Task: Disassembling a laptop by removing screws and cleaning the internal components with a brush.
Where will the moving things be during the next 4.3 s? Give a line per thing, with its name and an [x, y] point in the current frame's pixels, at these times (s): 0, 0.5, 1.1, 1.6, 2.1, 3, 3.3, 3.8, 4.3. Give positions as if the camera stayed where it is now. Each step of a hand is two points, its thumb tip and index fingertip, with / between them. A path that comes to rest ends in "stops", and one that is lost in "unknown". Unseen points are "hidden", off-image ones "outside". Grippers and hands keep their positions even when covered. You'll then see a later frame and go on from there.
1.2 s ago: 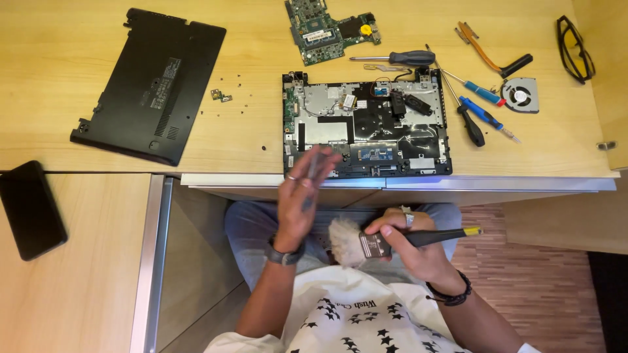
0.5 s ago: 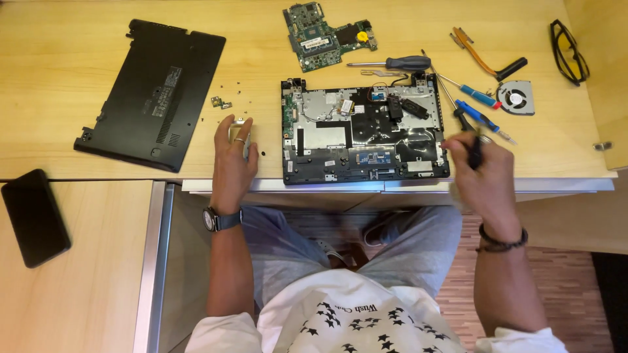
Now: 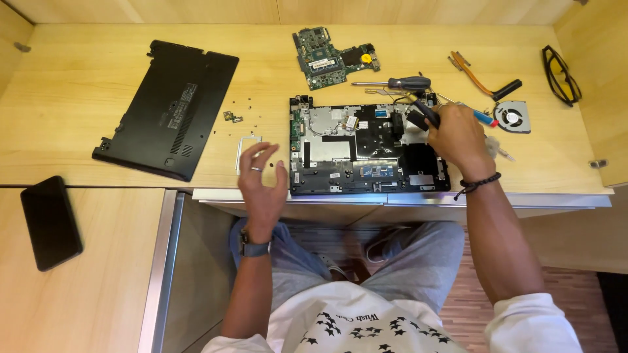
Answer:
black-handled dusting brush: [432, 118] [422, 169] [490, 218] [447, 214] [417, 232] [419, 208] [422, 211] [470, 207] [433, 204]
small black wired laptop speakers: [410, 122] [381, 164] [367, 171] [374, 192] [369, 189] [361, 185] [359, 191] [360, 185] [363, 244]
left hand: [281, 162]/[281, 145] [365, 149]/[388, 124] [361, 143]/[382, 135] [377, 151]/[400, 151] [382, 158]/[403, 148] [370, 160]/[386, 156] [371, 160]/[390, 152] [372, 164]/[370, 181] [381, 264]/[347, 249]
right hand: [429, 126]/[432, 126] [393, 168]/[385, 162] [526, 207]/[470, 183] [430, 209]/[422, 199] [396, 220]/[397, 208] [402, 208]/[397, 196] [402, 218]/[399, 205] [458, 193]/[436, 204] [435, 185]/[402, 173]

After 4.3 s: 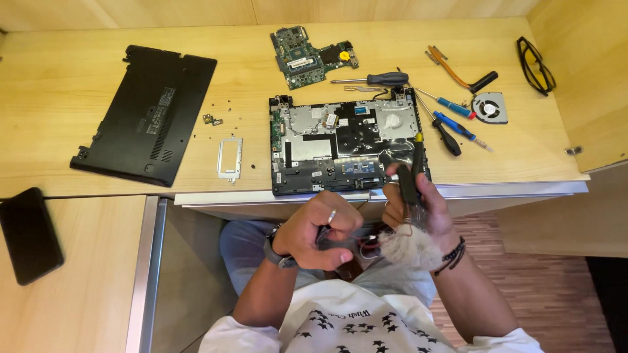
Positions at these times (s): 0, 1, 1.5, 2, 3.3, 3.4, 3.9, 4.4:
black-handled dusting brush: [412, 196] [451, 201] [405, 207] [422, 215] [393, 195] [393, 182] [358, 169] [365, 165]
small black wired laptop speakers: [339, 238] [347, 191] [330, 204] [345, 191] [329, 204] [328, 206] stops
left hand: [356, 257]/[325, 244] [343, 195]/[346, 201] [340, 192]/[345, 200] [344, 197]/[343, 205] [335, 196]/[338, 203] stops
right hand: [413, 176]/[381, 166] [432, 208]/[432, 186] [384, 207]/[380, 198] [407, 208]/[394, 203] [367, 195]/[373, 185] [369, 184]/[372, 176] [348, 174]/[350, 168] [353, 179]/[373, 188]

